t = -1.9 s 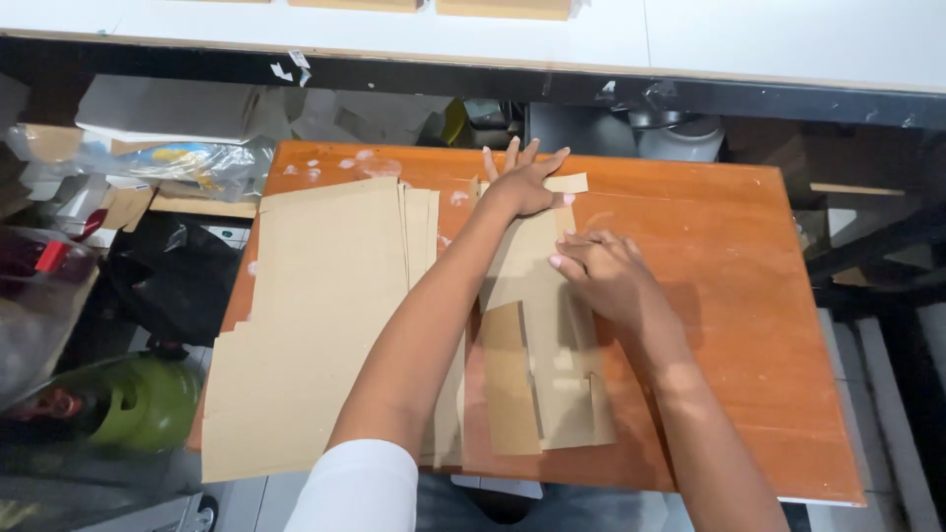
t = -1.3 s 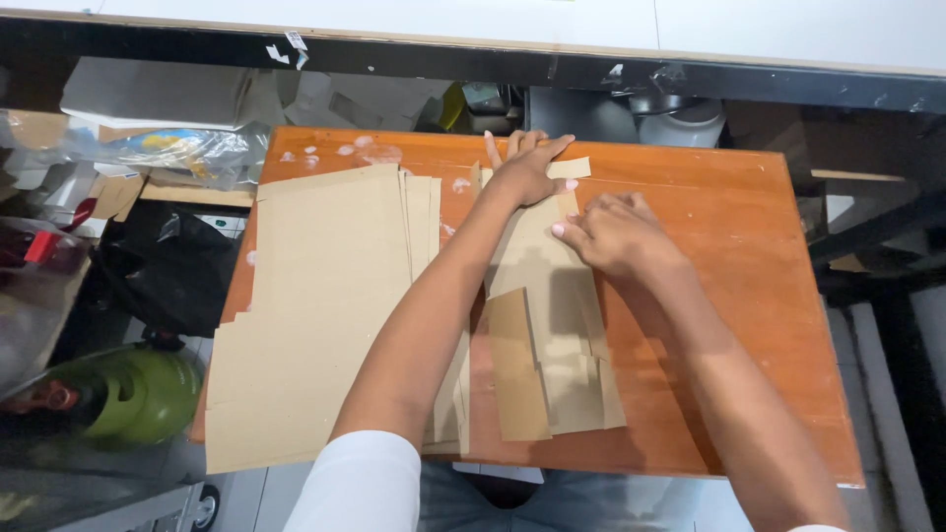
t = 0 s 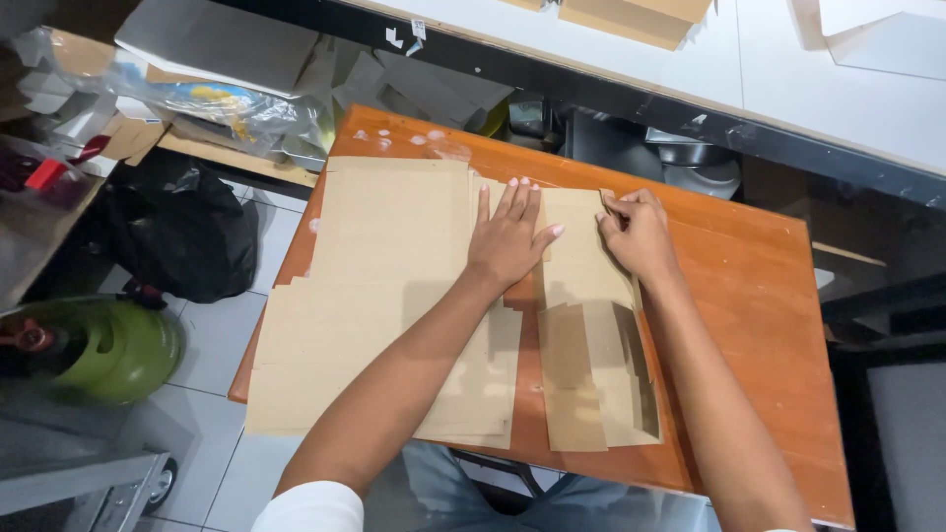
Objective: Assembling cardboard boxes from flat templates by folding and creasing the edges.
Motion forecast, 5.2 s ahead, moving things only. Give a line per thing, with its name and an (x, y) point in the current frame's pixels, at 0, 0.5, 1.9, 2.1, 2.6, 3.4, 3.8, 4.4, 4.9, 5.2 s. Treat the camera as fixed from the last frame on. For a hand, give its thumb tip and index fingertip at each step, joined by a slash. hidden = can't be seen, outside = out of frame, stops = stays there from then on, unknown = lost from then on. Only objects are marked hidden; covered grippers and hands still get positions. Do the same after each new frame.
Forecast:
brown cardboard box template: (594, 318) (591, 318) (579, 343) (584, 329) (597, 336) (610, 332) (608, 336) (630, 334) (616, 335) (610, 338)
left hand: (562, 225)/(538, 191) (560, 227)/(536, 193) (542, 205)/(552, 197) (538, 193)/(543, 175) (562, 228)/(571, 189) (578, 219)/(578, 189) (568, 227)/(586, 203) (594, 247)/(607, 216) (554, 474)/(591, 389) (546, 413)/(544, 374)
right hand: (603, 219)/(605, 200) (624, 204)/(607, 198) (617, 221)/(620, 212) (638, 217)/(643, 186) (673, 237)/(669, 207) (669, 230)/(664, 215) (664, 248)/(659, 215) (711, 246)/(699, 223) (635, 508)/(648, 412) (639, 491)/(659, 414)

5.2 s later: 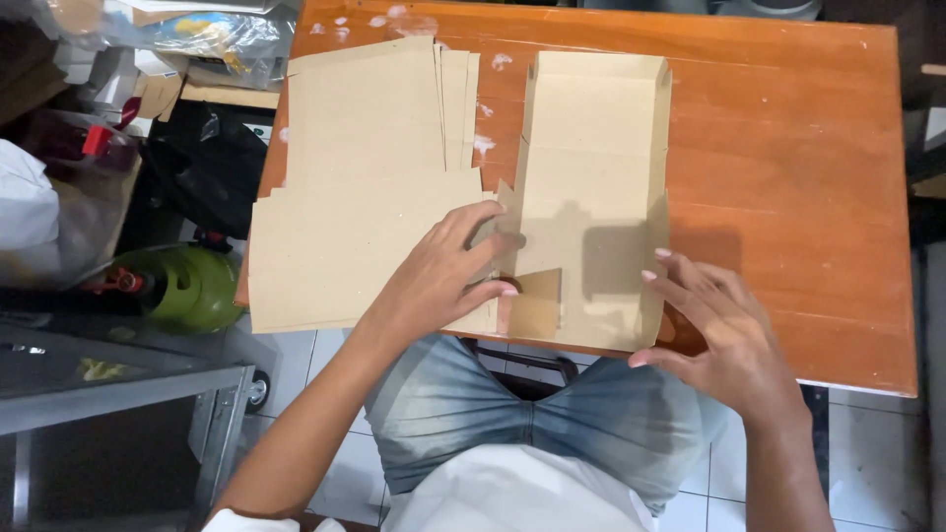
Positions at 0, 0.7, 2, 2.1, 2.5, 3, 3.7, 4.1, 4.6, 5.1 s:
brown cardboard box template: (591, 201) (593, 196) (608, 216) (609, 214) (607, 216) (603, 193) (607, 169) (602, 165) stops
left hand: (514, 286)/(510, 246) (554, 311)/(556, 242) (551, 341)/(545, 275) (551, 341)/(542, 277) (545, 330)/(541, 257) (549, 290)/(550, 197) (566, 228)/(559, 146) (533, 201)/(505, 149) (527, 203)/(531, 159) (539, 202)/(527, 151)
right hand: (630, 360)/(647, 277) (641, 326)/(657, 281) (699, 274)/(706, 249) (707, 274)/(709, 257) (713, 312)/(703, 288) (679, 339)/(674, 271) (677, 240)/(702, 179) (676, 215)/(683, 187) (686, 236)/(694, 149) (672, 235)/(671, 161)

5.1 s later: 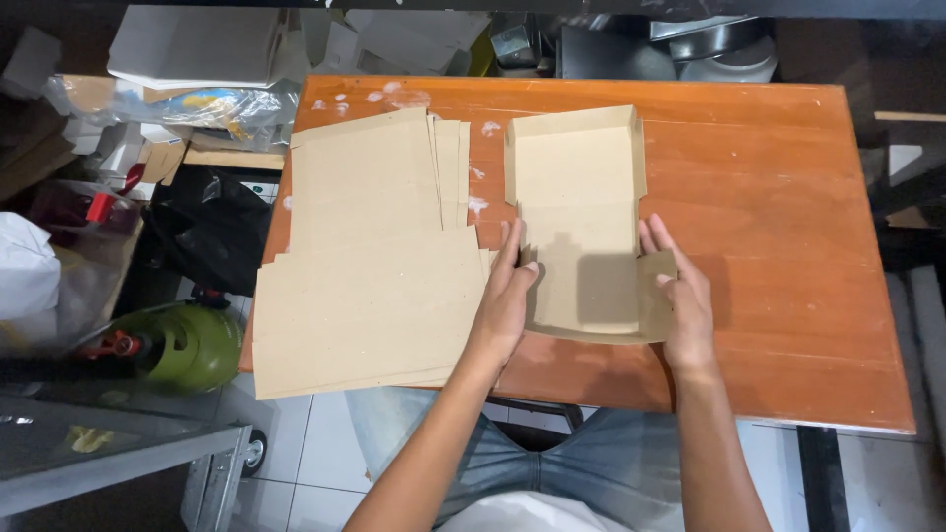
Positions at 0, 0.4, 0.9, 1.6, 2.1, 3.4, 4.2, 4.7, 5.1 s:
brown cardboard box template: (584, 226) (601, 248) (612, 280) (610, 264) (615, 262) (606, 262) (596, 263) (603, 263) (590, 262)
left hand: (531, 265)/(516, 216) (522, 267)/(493, 223) (526, 250)/(537, 209) (517, 245)/(533, 215) (550, 328)/(536, 214) (541, 312)/(535, 232) (548, 311)/(531, 229) (541, 314)/(528, 221) (536, 306)/(523, 228)
right hand: (658, 291)/(651, 221) (660, 282)/(664, 227) (672, 261)/(662, 221) (647, 226)/(646, 203) (658, 232)/(646, 205) (656, 236)/(664, 207) (662, 256)/(679, 232) (681, 236)/(680, 211) (667, 269)/(660, 231)

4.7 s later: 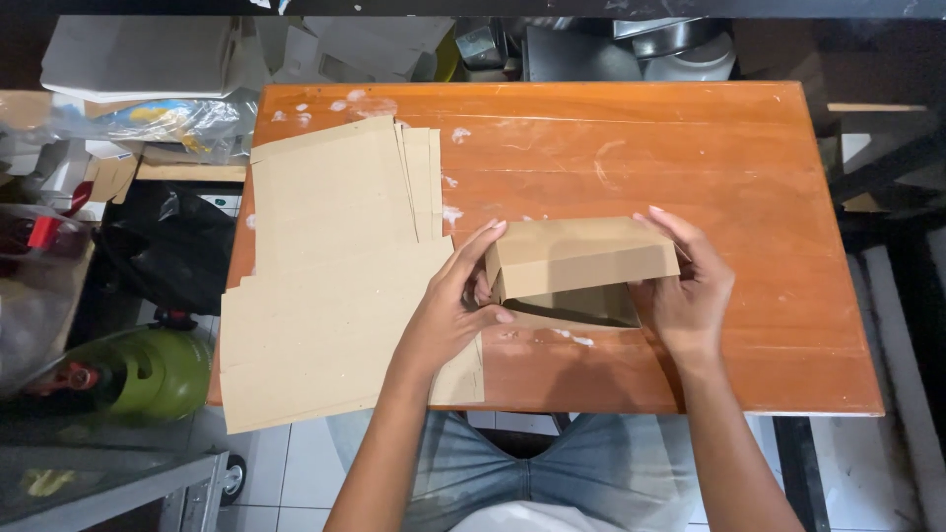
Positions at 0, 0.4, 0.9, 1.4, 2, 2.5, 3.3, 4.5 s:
brown cardboard box template: (579, 269) (565, 269) (561, 276) (570, 256) (563, 246) (561, 243) (557, 242) (553, 246)
left hand: (521, 326)/(501, 229) (515, 318)/(497, 237) (495, 304)/(498, 251) (512, 335)/(504, 255) (494, 291)/(491, 245) (500, 292)/(491, 248) (499, 295)/(488, 277) (494, 288)/(495, 262)
right hand: (654, 237)/(652, 213) (643, 271)/(634, 234) (635, 316)/(643, 247) (641, 288)/(654, 252) (623, 301)/(641, 259) (617, 293)/(637, 264) (612, 297)/(631, 263) (610, 301)/(622, 272)

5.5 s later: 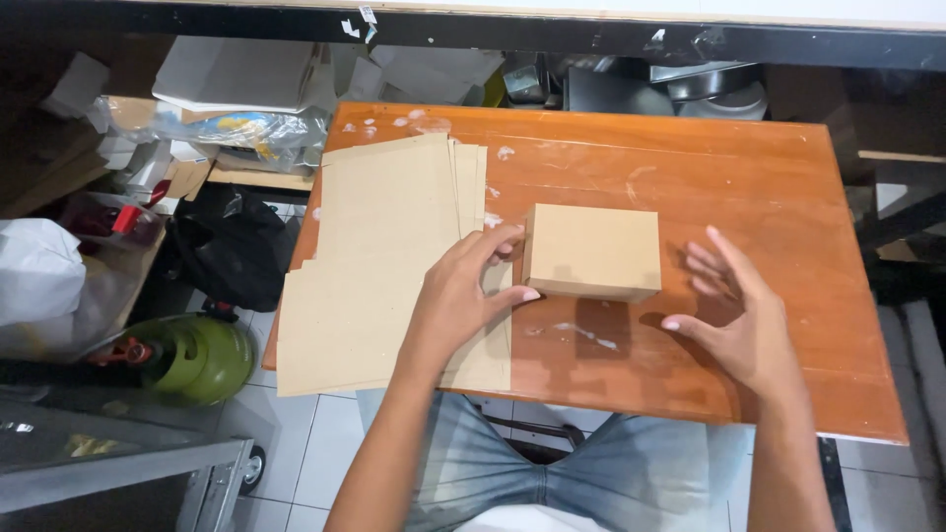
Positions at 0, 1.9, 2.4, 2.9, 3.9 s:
brown cardboard box template: (591, 251) outside outside outside outside
right hand: (665, 326)/(712, 227) outside outside outside outside

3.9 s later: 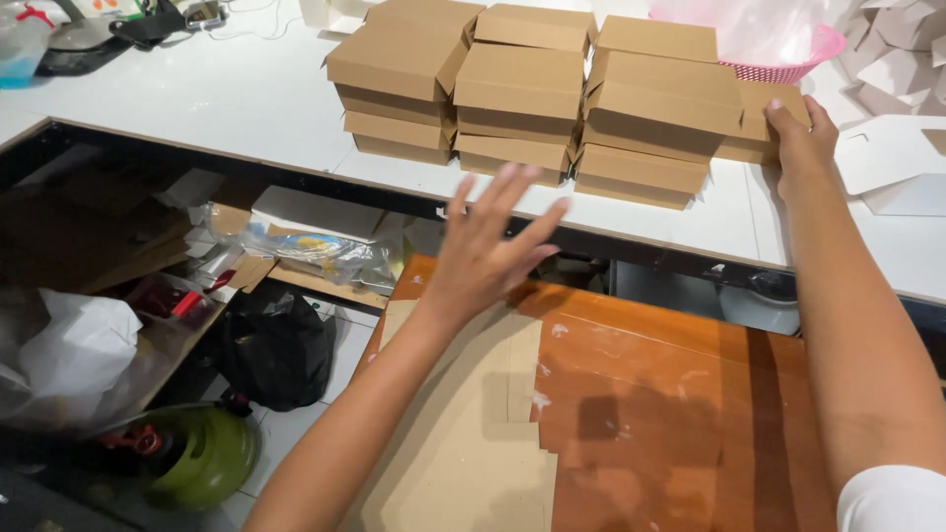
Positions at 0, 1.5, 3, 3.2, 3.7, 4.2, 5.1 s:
brown cardboard box template: (766, 121) hidden (657, 109) (640, 105) (613, 98) (640, 117) (625, 128)
stack of folded cardboard boxes: (520, 111) (500, 116) (392, 94) (390, 94) (391, 92) (389, 92) (356, 82)
left hand: (557, 243)/(566, 202) (364, 107)/(318, 74) (511, 182)/(484, 123) (510, 168)/(489, 113) (477, 156)/(483, 135) (476, 152)/(473, 129) (446, 144)/(432, 116)
right hand: (772, 101)/(805, 99) (701, 128)/(682, 108) (702, 78)/(714, 100) (658, 90)/(691, 79) (616, 86)/(659, 65) (674, 107)/(697, 86) (659, 121)/(685, 105)

